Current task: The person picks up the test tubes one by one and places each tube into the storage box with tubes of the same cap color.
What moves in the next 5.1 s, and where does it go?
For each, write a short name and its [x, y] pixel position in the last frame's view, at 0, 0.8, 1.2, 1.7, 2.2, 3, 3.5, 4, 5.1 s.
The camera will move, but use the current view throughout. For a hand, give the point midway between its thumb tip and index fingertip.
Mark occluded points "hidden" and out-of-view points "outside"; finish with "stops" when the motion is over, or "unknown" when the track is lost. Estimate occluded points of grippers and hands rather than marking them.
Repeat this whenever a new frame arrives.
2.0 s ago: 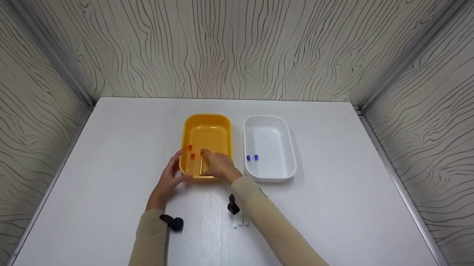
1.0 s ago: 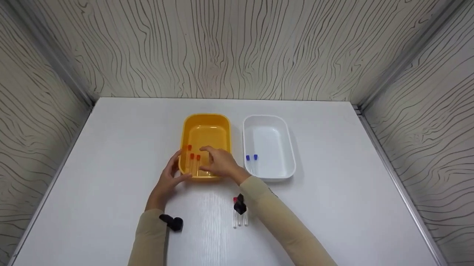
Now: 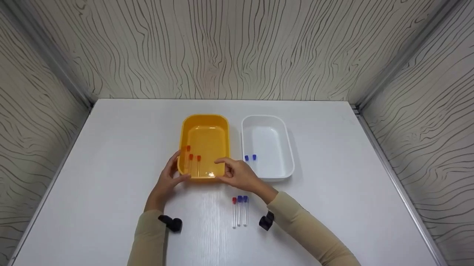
red-capped test tube: [234, 213] [234, 213] [234, 213] [234, 213] [234, 213] [231, 207] [229, 200] [227, 194] [213, 167]
right hand: [221, 178] [234, 204] [238, 214] [240, 219] [239, 218] [237, 212] [235, 206] [232, 198] [218, 173]

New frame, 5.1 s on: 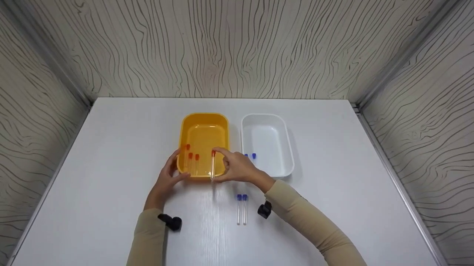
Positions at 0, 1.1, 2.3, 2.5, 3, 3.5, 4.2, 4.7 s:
red-capped test tube: [213, 166] [203, 158] [200, 162] stops
right hand: [218, 172] [208, 164] [205, 167] [206, 168] [207, 168] [205, 167] [211, 164] [230, 165]

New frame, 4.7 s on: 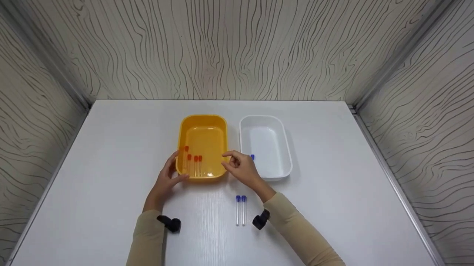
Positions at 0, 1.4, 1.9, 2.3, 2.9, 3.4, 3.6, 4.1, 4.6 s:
left hand: [191, 168] [191, 168] [190, 168] [190, 169] [187, 168] [189, 171] [199, 178] [227, 202] [240, 213]
right hand: [228, 166] [293, 167] stops

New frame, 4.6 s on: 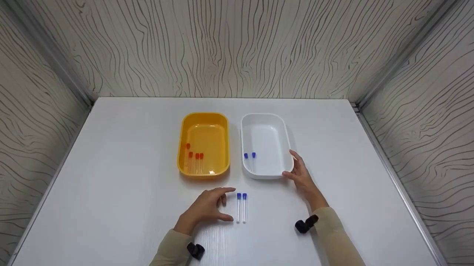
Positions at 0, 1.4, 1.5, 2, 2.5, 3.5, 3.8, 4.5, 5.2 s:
blue-capped test tube: [238, 208] [239, 208] [240, 208] [238, 206] [242, 199] [260, 169] [265, 162] [273, 154] [274, 160]
left hand: [240, 211] [246, 213] [245, 214] [245, 212] [249, 205] [268, 176] [272, 169] [280, 160] [281, 166]

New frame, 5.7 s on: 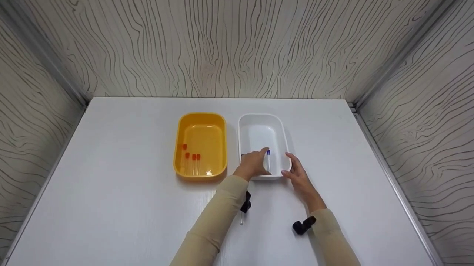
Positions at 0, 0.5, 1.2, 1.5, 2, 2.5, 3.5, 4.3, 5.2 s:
blue-capped test tube: [241, 216] [241, 216] [241, 216] [241, 216] [241, 216] [241, 216] [241, 216] [241, 209] [241, 207]
left hand: [275, 168] [275, 168] [277, 166] [277, 170] [271, 185] [262, 197] [251, 213] stops

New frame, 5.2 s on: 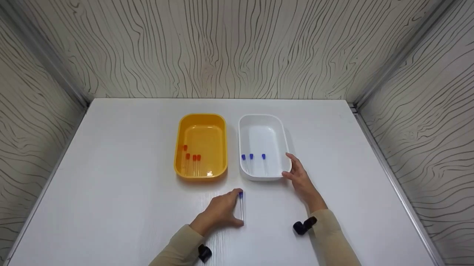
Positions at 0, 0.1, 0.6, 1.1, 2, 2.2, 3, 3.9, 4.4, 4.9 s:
blue-capped test tube: [241, 207] [242, 206] [244, 203] [246, 198] [254, 180] [254, 177] [261, 160] [267, 154] [268, 152] [268, 157]
left hand: [249, 213] [248, 213] [251, 209] [253, 204] [262, 185] [263, 181] [269, 165] [275, 159] [275, 158] [276, 162]

